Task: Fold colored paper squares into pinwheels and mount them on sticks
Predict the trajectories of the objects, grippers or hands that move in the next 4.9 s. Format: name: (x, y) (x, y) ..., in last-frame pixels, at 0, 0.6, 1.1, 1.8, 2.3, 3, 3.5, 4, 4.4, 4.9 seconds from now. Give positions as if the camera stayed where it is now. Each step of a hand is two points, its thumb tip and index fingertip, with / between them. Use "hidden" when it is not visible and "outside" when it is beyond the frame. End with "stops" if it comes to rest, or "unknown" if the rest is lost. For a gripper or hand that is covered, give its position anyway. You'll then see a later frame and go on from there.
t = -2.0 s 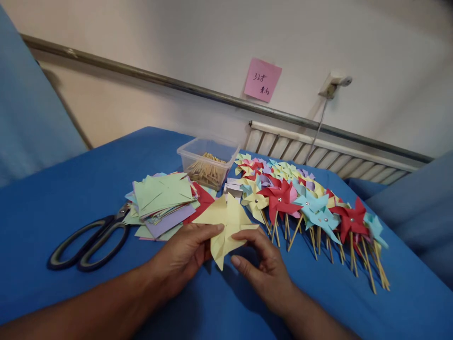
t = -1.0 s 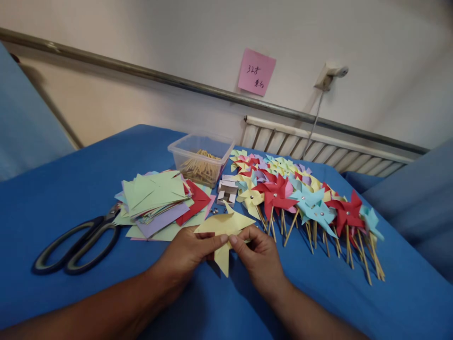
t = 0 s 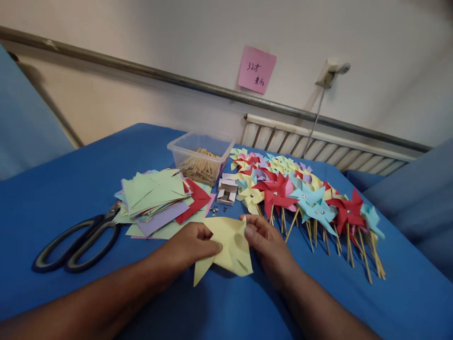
yellow paper pinwheel: (226, 246) (236, 231) (233, 231) (222, 227) (228, 229) (229, 231) (229, 233) (229, 234) (226, 248) (233, 239)
left hand: (227, 252)/(232, 247) (237, 236)/(239, 226) (238, 229)/(241, 224) (225, 229)/(225, 233) unknown
right hand: (245, 230)/(242, 220) (238, 225)/(244, 215) (237, 227)/(241, 214) (227, 240)/(228, 246) (231, 237)/(240, 244) (233, 239)/(240, 251) (234, 238)/(241, 249) (231, 238)/(240, 251) (242, 230)/(241, 222) (233, 231)/(240, 224)

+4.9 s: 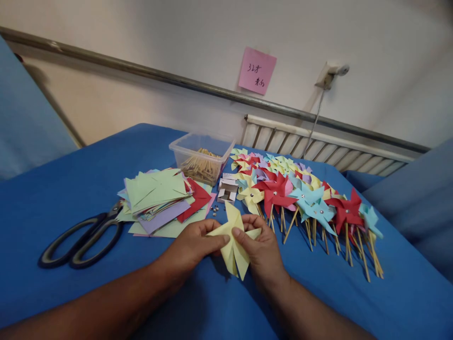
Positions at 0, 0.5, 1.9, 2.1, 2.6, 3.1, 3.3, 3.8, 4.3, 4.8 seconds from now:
yellow paper pinwheel: (233, 237) (230, 232) (227, 229) (227, 229) (227, 239) (207, 204) (202, 199) (207, 203) (206, 204) (208, 208)
left hand: (233, 239)/(226, 240) (234, 228)/(233, 230) (230, 230)/(226, 236) (230, 230)/(227, 235) (234, 242)/(230, 235) (211, 206)/(207, 206) (206, 199)/(200, 201) (208, 205)/(203, 209) stops
right hand: (233, 228)/(240, 222) (236, 226)/(241, 217) (232, 238)/(235, 244) (231, 238)/(235, 245) (230, 235)/(239, 220) (247, 217)/(250, 211) (239, 222)/(238, 222) (218, 231)/(211, 228) (227, 226)/(220, 225) (221, 226)/(217, 226)

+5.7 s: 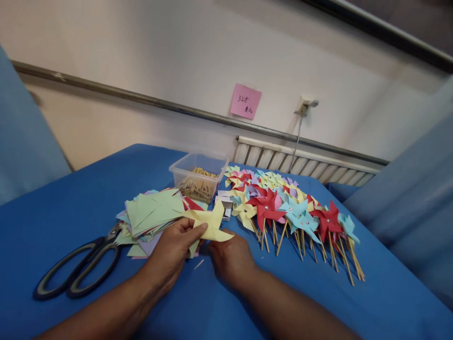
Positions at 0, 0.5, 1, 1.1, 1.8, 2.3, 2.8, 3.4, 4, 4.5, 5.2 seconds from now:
right hand: (213, 248)/(209, 249) (220, 247)/(216, 246) (218, 249)/(215, 250) (218, 250)/(215, 251) (229, 242)/(222, 240) (225, 244)/(226, 251) (227, 244)/(226, 250) (234, 240)/(226, 241) (223, 246)/(221, 246) (232, 244)/(224, 240) (225, 252)/(221, 256)

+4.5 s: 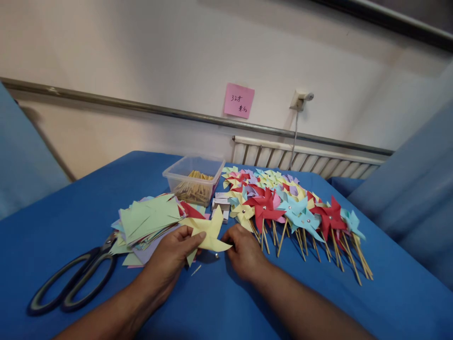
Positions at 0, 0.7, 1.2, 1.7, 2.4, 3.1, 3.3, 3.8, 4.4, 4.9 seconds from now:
yellow paper pinwheel: (208, 232) (209, 234) (209, 234) (209, 234) (209, 234) (208, 233) (208, 233) (208, 233) (214, 238) (214, 240)
small metal thumbtack: (217, 255) hidden hidden hidden hidden hidden hidden hidden (217, 244) (217, 246)
left hand: (209, 234)/(205, 238) (210, 232)/(204, 237) (210, 232)/(203, 237) (209, 232)/(204, 237) (209, 232)/(205, 238) (209, 231)/(203, 237) (208, 230)/(203, 238) (208, 231)/(202, 238) (216, 240)/(209, 243) (216, 242)/(210, 246)
right hand: (230, 248)/(222, 244) (224, 257)/(220, 260) (220, 253)/(220, 259) (228, 248)/(221, 248) (226, 250)/(221, 250) (229, 259)/(228, 265) (234, 258)/(227, 264) (232, 256)/(228, 261) (221, 248)/(217, 249) (222, 247)/(218, 249)

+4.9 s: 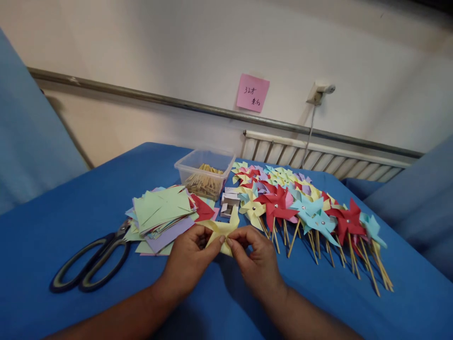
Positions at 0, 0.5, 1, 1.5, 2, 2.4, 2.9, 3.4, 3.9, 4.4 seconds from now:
yellow paper pinwheel: (224, 234) (224, 235) (225, 236) (226, 238) (228, 238) (229, 245) (224, 242) (222, 232) (226, 232) (225, 235)
left hand: (227, 236)/(220, 240) (227, 239)/(225, 241) (224, 240)/(225, 242) (223, 242)/(227, 242) (228, 243)/(227, 242) (228, 244)/(224, 227) (230, 243)/(232, 238) (229, 236)/(228, 231) (233, 239)/(229, 232) (230, 236)/(226, 237)
right hand: (232, 241)/(228, 243) (233, 242)/(229, 244) (232, 241)/(229, 244) (232, 242)/(230, 246) (231, 239)/(244, 215) (243, 249)/(236, 246) (233, 249)/(227, 247) (267, 257)/(257, 249) (317, 238)/(316, 241) (308, 243)/(302, 241)

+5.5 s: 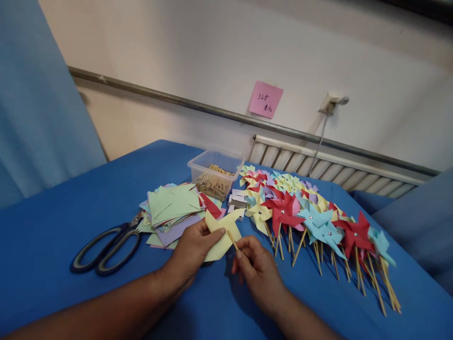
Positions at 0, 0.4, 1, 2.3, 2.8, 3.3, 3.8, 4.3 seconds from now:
left hand: (230, 229)/(226, 229) (230, 231)/(227, 233) (231, 230)/(228, 230) (236, 237)/(231, 235) (236, 241)/(231, 236) stops
right hand: (234, 248)/(234, 252) (231, 247)/(232, 258) (245, 243)/(238, 258) (236, 242)/(239, 250) stops

